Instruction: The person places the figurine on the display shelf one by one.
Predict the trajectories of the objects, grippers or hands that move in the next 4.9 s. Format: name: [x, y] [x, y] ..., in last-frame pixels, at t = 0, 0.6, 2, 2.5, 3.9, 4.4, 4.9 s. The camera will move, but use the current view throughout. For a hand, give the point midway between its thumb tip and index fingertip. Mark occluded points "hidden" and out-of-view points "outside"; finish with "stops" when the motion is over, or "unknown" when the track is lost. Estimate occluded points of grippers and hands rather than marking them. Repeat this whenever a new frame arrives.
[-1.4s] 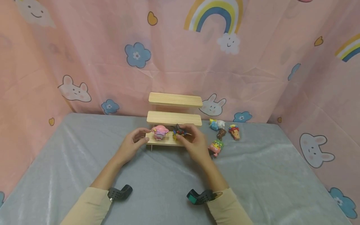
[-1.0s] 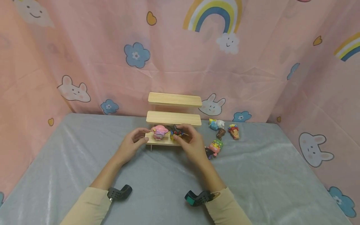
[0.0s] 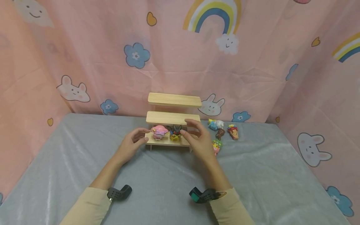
right hand: [188, 125] [203, 123] [219, 134] [219, 139] [217, 139] [217, 139] [219, 137]

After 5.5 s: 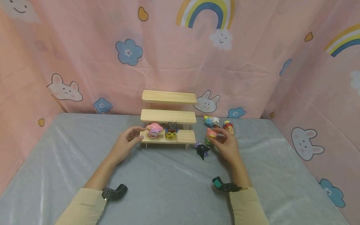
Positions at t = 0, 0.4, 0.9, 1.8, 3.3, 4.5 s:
pink-haired figurine in green: [211, 136] [211, 137] [211, 137] [210, 130] [189, 132] [186, 132]
right hand: [215, 134] [215, 135] [214, 134] [213, 128] [194, 129] [191, 129]

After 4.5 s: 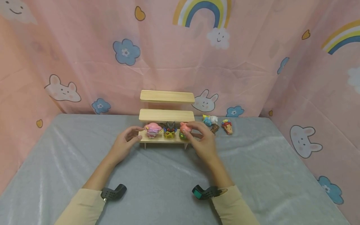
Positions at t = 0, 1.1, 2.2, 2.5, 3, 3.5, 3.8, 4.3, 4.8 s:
right hand: [189, 128] [190, 127] [191, 126] [202, 122] [219, 121] [220, 127] [219, 129] stops

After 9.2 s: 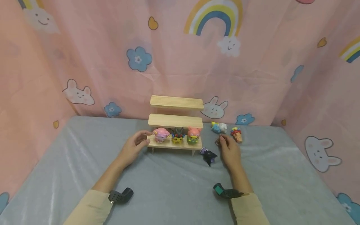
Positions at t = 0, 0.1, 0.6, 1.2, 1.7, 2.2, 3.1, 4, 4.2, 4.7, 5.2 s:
small brown deer figurine: [218, 142] [218, 142] [219, 141] [219, 140] [220, 138] [220, 139] [219, 129] [198, 117] [196, 119] [193, 119] [189, 118]
right hand: [225, 136] [227, 136] [225, 137] [224, 138] [225, 137] [225, 137] [225, 126] [203, 114] [201, 115] [198, 115] [193, 116]

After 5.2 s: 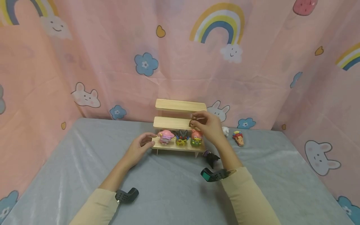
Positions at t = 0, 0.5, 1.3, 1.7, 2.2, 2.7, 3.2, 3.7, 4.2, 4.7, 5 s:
small brown deer figurine: [192, 121] [182, 120] [166, 118] stops
right hand: [197, 119] [185, 118] [170, 116] [180, 110] [202, 116] [216, 133] [221, 139] [217, 148] [213, 155] stops

